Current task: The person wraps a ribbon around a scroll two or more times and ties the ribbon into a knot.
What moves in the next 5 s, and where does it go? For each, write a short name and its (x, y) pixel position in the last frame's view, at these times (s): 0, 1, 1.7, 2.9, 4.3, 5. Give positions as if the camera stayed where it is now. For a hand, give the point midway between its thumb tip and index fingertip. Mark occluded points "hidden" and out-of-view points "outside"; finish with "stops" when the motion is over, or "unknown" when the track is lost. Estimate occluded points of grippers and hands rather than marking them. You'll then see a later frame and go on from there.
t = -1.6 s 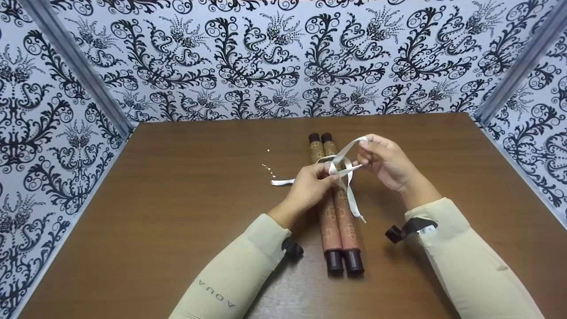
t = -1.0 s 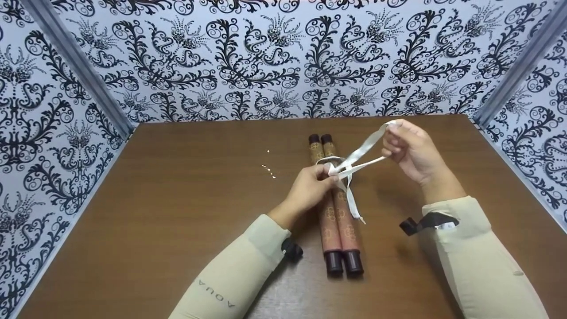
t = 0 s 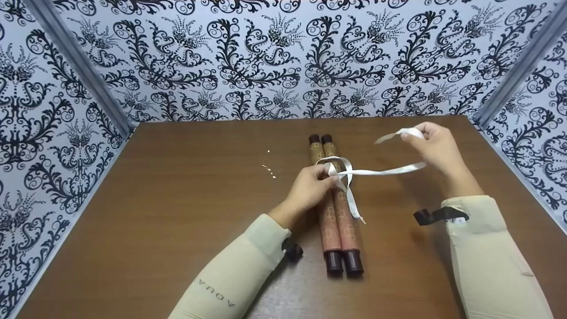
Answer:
white ribbon: (349, 173) (347, 181) (345, 178) (342, 175) stops
right hand: (406, 139) (347, 166) (338, 183) (337, 181) (340, 179) (342, 179)

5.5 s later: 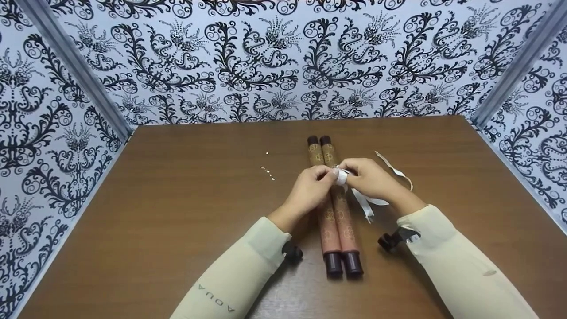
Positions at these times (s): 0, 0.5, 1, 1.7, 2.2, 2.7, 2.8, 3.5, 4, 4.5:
white ribbon: (341, 178) (339, 174) (336, 178) (330, 177) (328, 179) (328, 185) stops
left hand: (340, 176) (338, 175) (334, 169) (320, 171) (299, 180) (287, 183) (285, 185) (282, 189) stops
right hand: (339, 180) (338, 178) (338, 177) (338, 177) (341, 181) (352, 186) (352, 187) (354, 191) stops

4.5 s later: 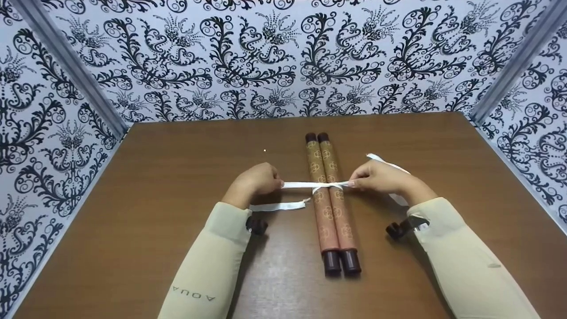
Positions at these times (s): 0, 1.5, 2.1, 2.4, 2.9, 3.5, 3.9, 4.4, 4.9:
white ribbon: (327, 184) (328, 184) (329, 184) (329, 184) (330, 185) (331, 184) (335, 184) stops
left hand: (280, 190) (315, 171) (324, 165) stops
right hand: (352, 190) (351, 191) (351, 192) (351, 192) (350, 191) (350, 192) (353, 181) (380, 158) (391, 165)

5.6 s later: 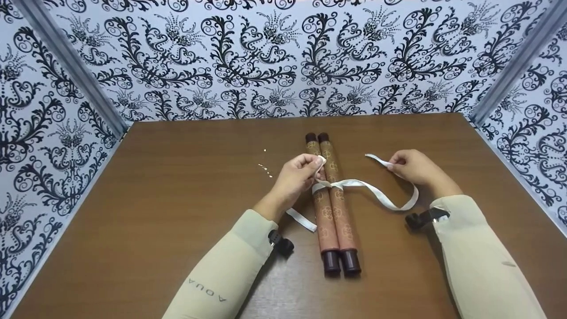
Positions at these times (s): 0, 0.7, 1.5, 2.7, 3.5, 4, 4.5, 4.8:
white ribbon: (338, 183) (337, 184) (333, 184) (332, 183) (331, 183) (330, 184) stops
right hand: (391, 171) (390, 147) (337, 132) (301, 139) (326, 153) (322, 165) stops

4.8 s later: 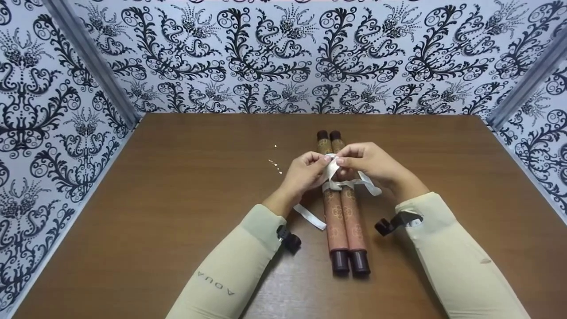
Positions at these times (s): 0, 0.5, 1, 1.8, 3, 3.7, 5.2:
white ribbon: (338, 183) (331, 180) (329, 180) (330, 180) (329, 180) (337, 183) (345, 193)
left hand: (332, 163) (313, 156) (315, 166) (312, 159) (319, 183) (351, 230) (354, 175)

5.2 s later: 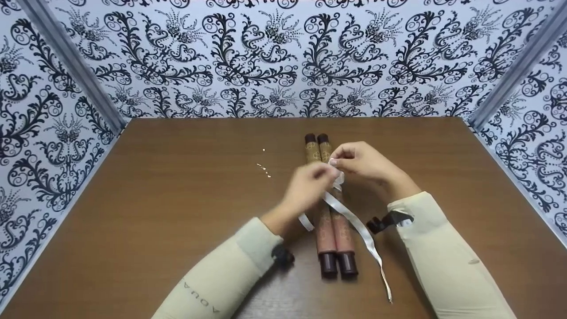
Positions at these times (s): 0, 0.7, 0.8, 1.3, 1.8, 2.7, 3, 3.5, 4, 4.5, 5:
white ribbon: (332, 195) (327, 190) (327, 190) (323, 189) (324, 191) (323, 188) stops
left hand: (340, 177) (329, 170) (329, 171) (323, 170) (314, 165) (308, 166) (308, 167) (307, 167) (307, 167) (305, 167) (297, 174)
right hand: (333, 166) (324, 168) (324, 168) (328, 178) (338, 206) (356, 207) (356, 204) (334, 175) (325, 181) (328, 182) (332, 178)

